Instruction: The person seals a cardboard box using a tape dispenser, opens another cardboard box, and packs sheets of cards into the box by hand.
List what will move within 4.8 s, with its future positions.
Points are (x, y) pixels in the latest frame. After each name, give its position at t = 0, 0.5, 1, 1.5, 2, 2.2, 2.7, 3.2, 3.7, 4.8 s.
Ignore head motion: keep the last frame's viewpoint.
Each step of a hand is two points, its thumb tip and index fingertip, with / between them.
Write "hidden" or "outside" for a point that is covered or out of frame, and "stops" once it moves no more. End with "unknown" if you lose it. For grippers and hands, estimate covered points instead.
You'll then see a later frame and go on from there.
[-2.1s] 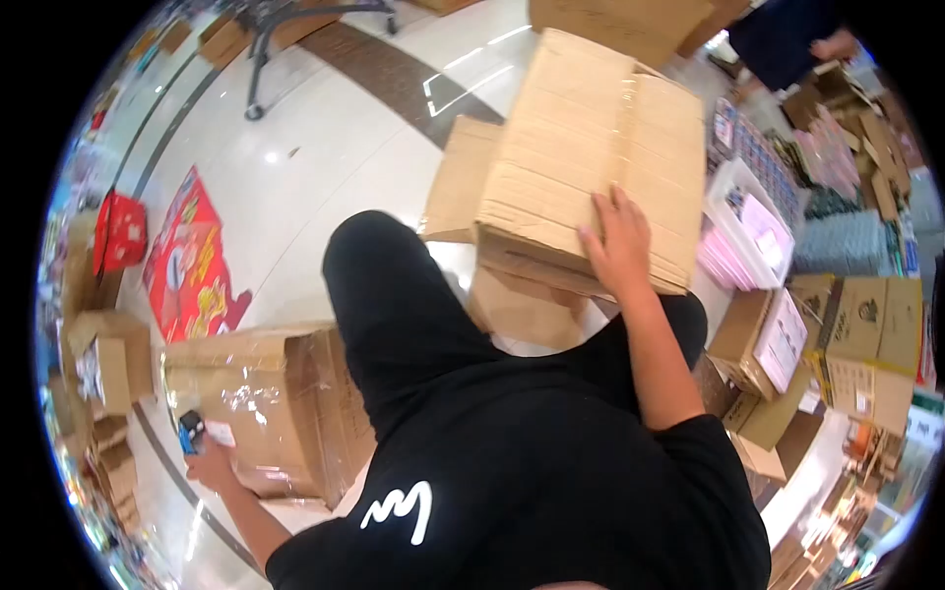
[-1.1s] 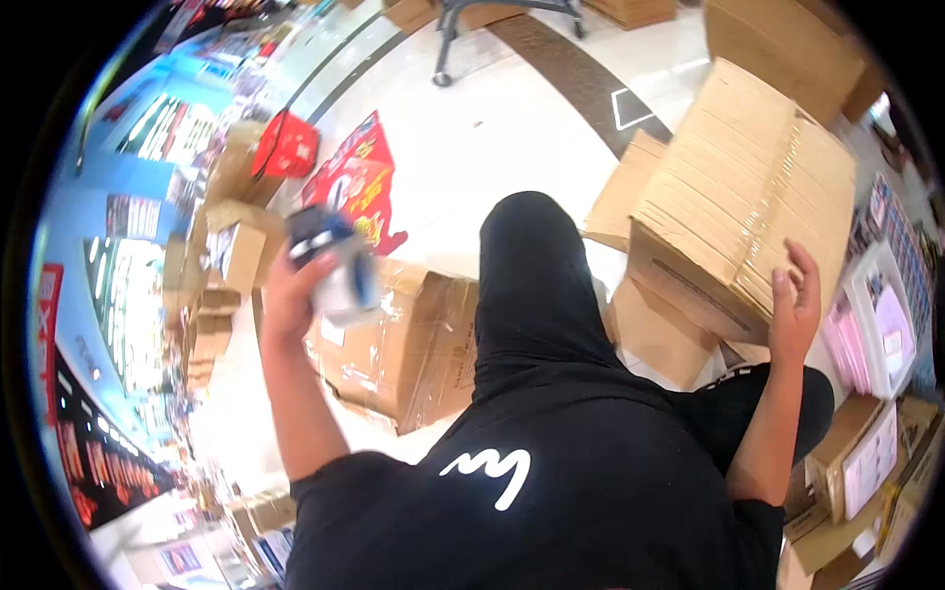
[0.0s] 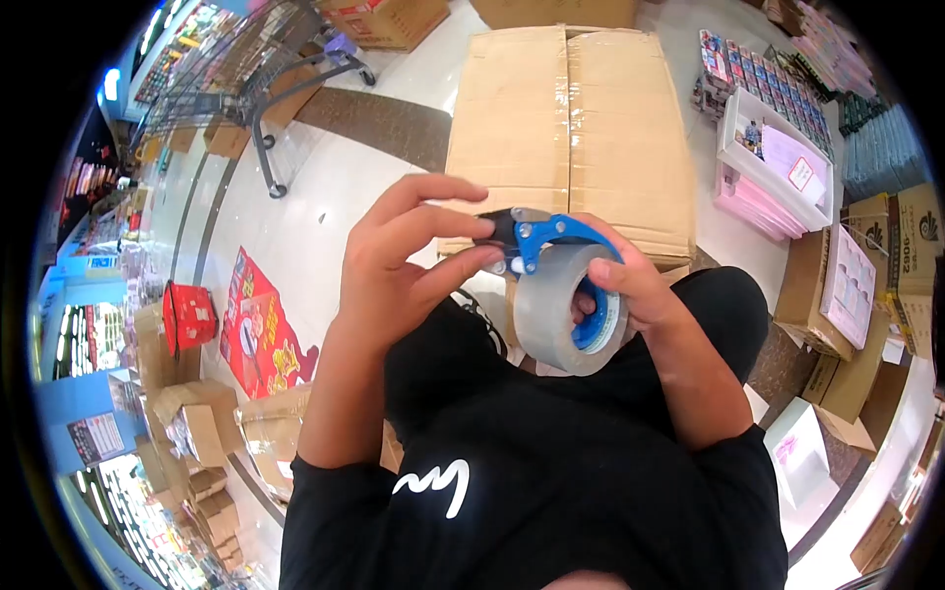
blue tape dispenser with clear tape: (564, 285) (598, 297) (693, 380) (751, 385) (684, 155) (623, 84) (576, 60) (575, 80) (575, 217) (620, 299)
large brown cardboard box: (569, 147) (569, 147) (569, 147) (569, 147) (569, 147) (569, 147) (569, 147) (569, 147) (569, 147) (622, 167)
left hand: (489, 250)/(482, 227) (357, 175)/(351, 175) (459, 183)/(468, 179) (450, 205)/(467, 185) (550, 31)/(552, 36) (562, 1)/outside (565, 22)/(565, 14) (575, 31)/(575, 24) (570, 23)/(564, 21) (542, 256)/(528, 172)
right hand: (593, 264)/(557, 224) (621, 286)/(604, 236) (724, 381)/(716, 324) (777, 411)/(782, 333) (702, 185)/(721, 130) (623, 119)/(655, 76) (547, 82)/(592, 57) (547, 112)/(592, 75) (537, 279)/(591, 213) (582, 339)/(651, 297)

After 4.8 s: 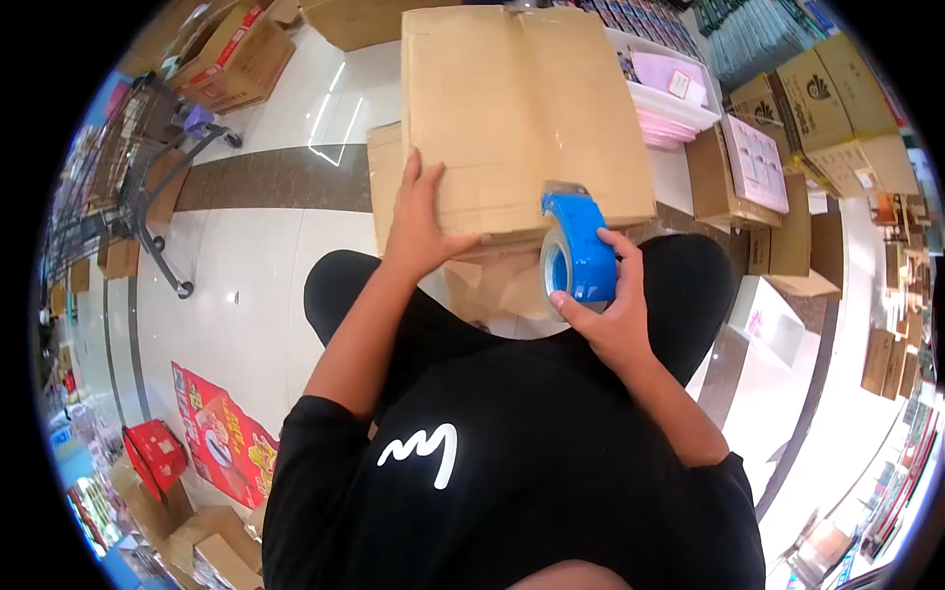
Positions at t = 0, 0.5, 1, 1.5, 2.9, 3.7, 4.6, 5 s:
blue tape dispenser with clear tape: (579, 248) (550, 324) (554, 331) (547, 268) (565, 261) (564, 245) (554, 312) (551, 315)
large brown cardboard box: (520, 133) (514, 147) (515, 144) (512, 139) (503, 126) (483, 118) stops
left hand: (482, 240)/(441, 166) (470, 228)/(425, 162) (471, 228)/(424, 163) (463, 233)/(453, 184) (548, 123)/(502, 81) (532, 50)/(493, 25) (497, 314)/(511, 328) (472, 317)/(480, 326)
right hand: (560, 297)/(604, 235) (536, 378)/(569, 311) (545, 360)/(571, 304) (527, 250)/(551, 221) (560, 280)/(573, 245) (560, 263)/(570, 227) (597, 341)/(555, 281) (602, 347)/(558, 281)

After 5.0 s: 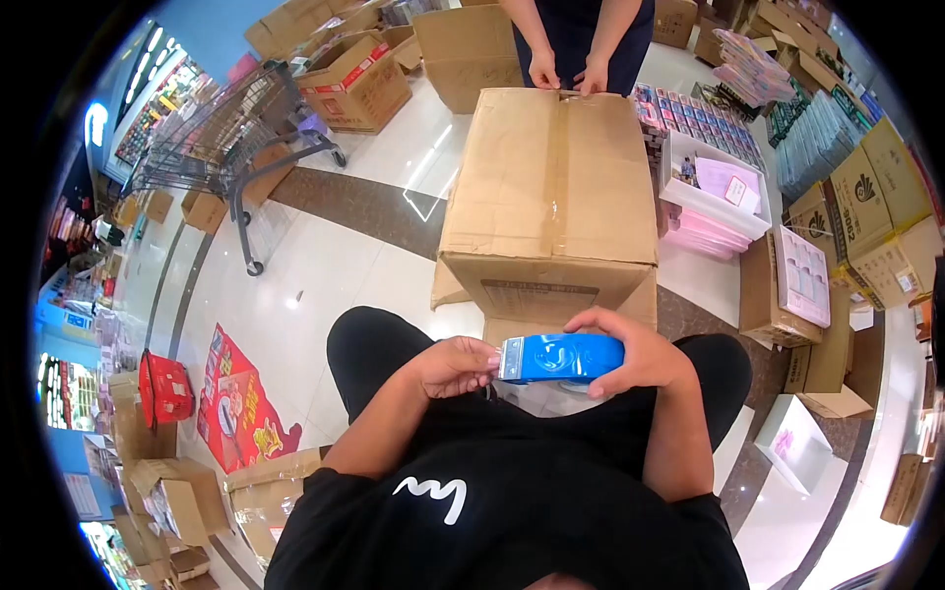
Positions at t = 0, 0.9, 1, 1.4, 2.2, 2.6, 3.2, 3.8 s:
blue tape dispenser with clear tape: (561, 363) (556, 135) (562, 138) (600, 157) (681, 206) (677, 239) (716, 267) (735, 280)
large brown cardboard box: (549, 195) (549, 195) (549, 195) (583, 188) (575, 195) (573, 189) (573, 189) (531, 190)
left hand: (494, 353)/(500, 364) (444, 203)/(446, 206) (464, 210)/(466, 213) (517, 171)/(491, 167) (493, 168)/(474, 160) (579, 198)/(552, 163) (593, 208)/(578, 174) (434, 196)/(427, 217)
right hand: (595, 391)/(571, 330) (562, 138)/(562, 122) (570, 142)/(571, 127) (622, 169)/(617, 151) (681, 227)/(689, 206) (665, 249)/(683, 241) (703, 255)/(722, 253) (729, 258)/(746, 278)

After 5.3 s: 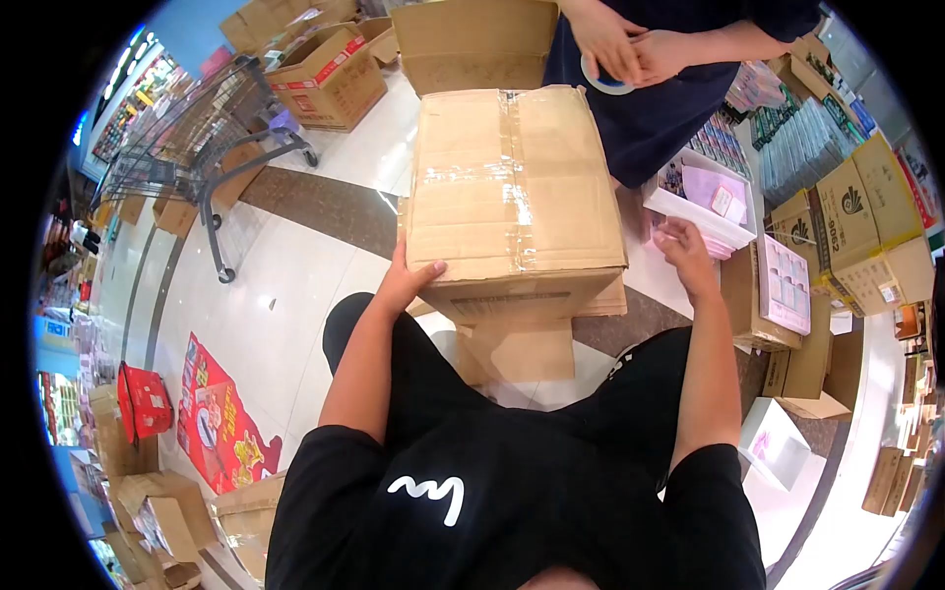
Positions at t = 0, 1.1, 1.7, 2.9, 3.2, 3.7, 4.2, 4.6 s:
left hand: (443, 263)/(419, 228) (440, 261)/(416, 232) (432, 255)/(417, 233) (434, 262)/(414, 237) (434, 263)/(413, 238) (434, 263)/(411, 236) (432, 260)/(414, 236) (423, 256)/(409, 237)
right hand: (655, 236)/(667, 221) (607, 281)/(611, 270) (606, 283)/(613, 266) (603, 287)/(605, 260) (601, 288)/(603, 259) (600, 290)/(600, 259) (600, 291)/(600, 259) (604, 290)/(609, 261)

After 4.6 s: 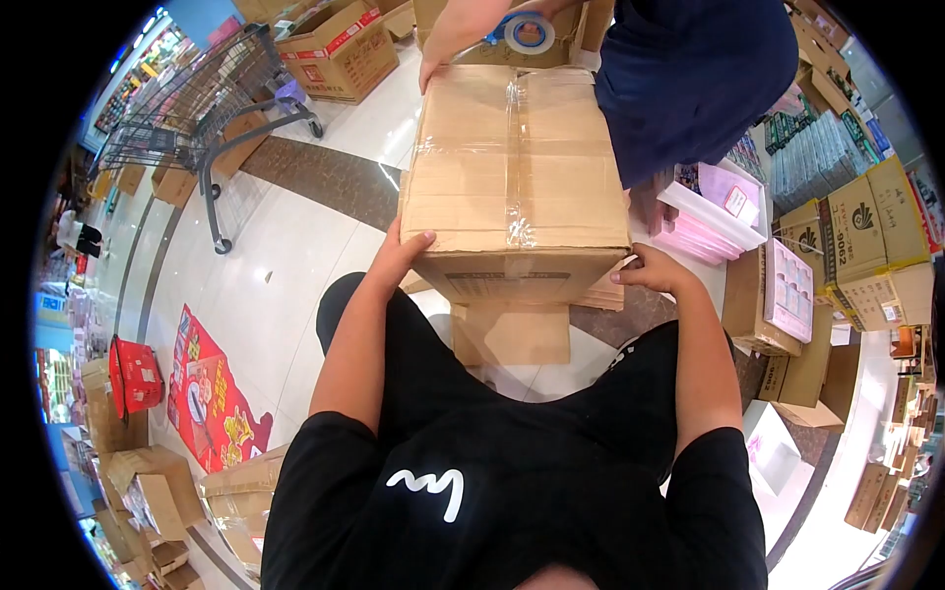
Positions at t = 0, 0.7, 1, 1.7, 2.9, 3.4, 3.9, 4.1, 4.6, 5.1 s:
large brown cardboard box: (514, 177) (525, 180) (527, 179) (524, 179) (437, 166) (430, 164) (417, 171) stops
left hand: (432, 232)/(417, 212) (436, 233)/(421, 209) (431, 233)/(417, 210) (430, 235)/(414, 215) (417, 229)/(394, 224) (418, 229)/(404, 220) (343, 219)/(373, 215) (351, 218)/(374, 214) (386, 216)/(391, 198) (389, 215)/(385, 205)
right hand: (616, 280)/(622, 251) (613, 281)/(616, 250) (613, 282)/(623, 255) (612, 283)/(622, 258) (611, 229)/(617, 216) (606, 246)/(617, 231) (609, 276)/(617, 259) stops

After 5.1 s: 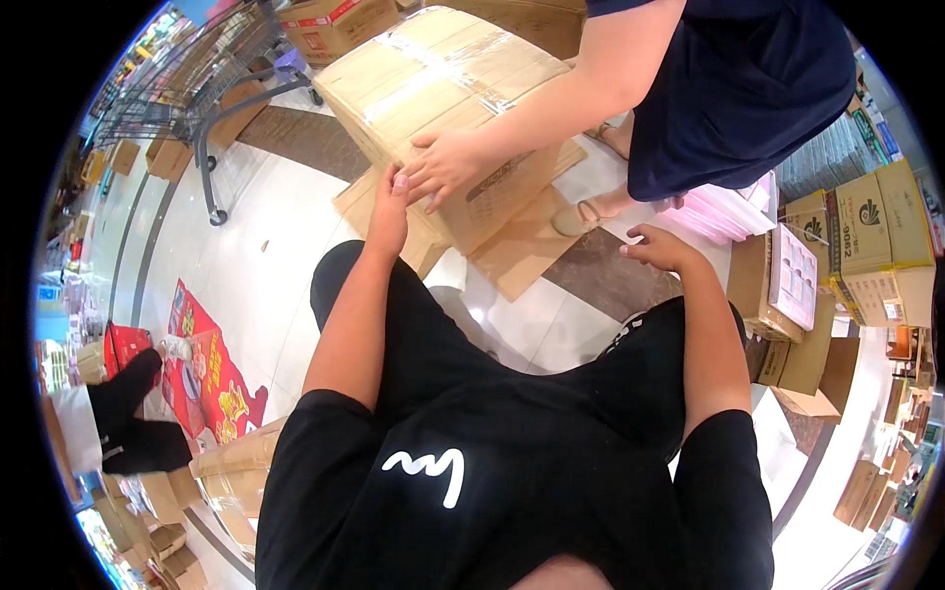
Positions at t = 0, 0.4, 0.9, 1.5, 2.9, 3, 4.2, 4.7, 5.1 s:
large brown cardboard box: (446, 125) (446, 125) (446, 125) (445, 126) (442, 79) (443, 70) (520, 96) (527, 98) (510, 110)
left hand: (398, 174)/(393, 165) (404, 176)/(396, 166) (431, 194)/(411, 164) (436, 196)/(439, 171) (440, 181)/(381, 139) (447, 179)/(386, 139) (394, 163)/(391, 174) (431, 169)/(422, 179) (434, 175)/(417, 156)
right hand: (621, 252)/(630, 236) (620, 252)/(629, 236) (620, 253)/(629, 237) (620, 252)/(628, 236) (539, 81)/(557, 89) (544, 72)/(568, 79) (641, 165)/(657, 168) (607, 193)/(625, 181) (620, 186)/(624, 193)

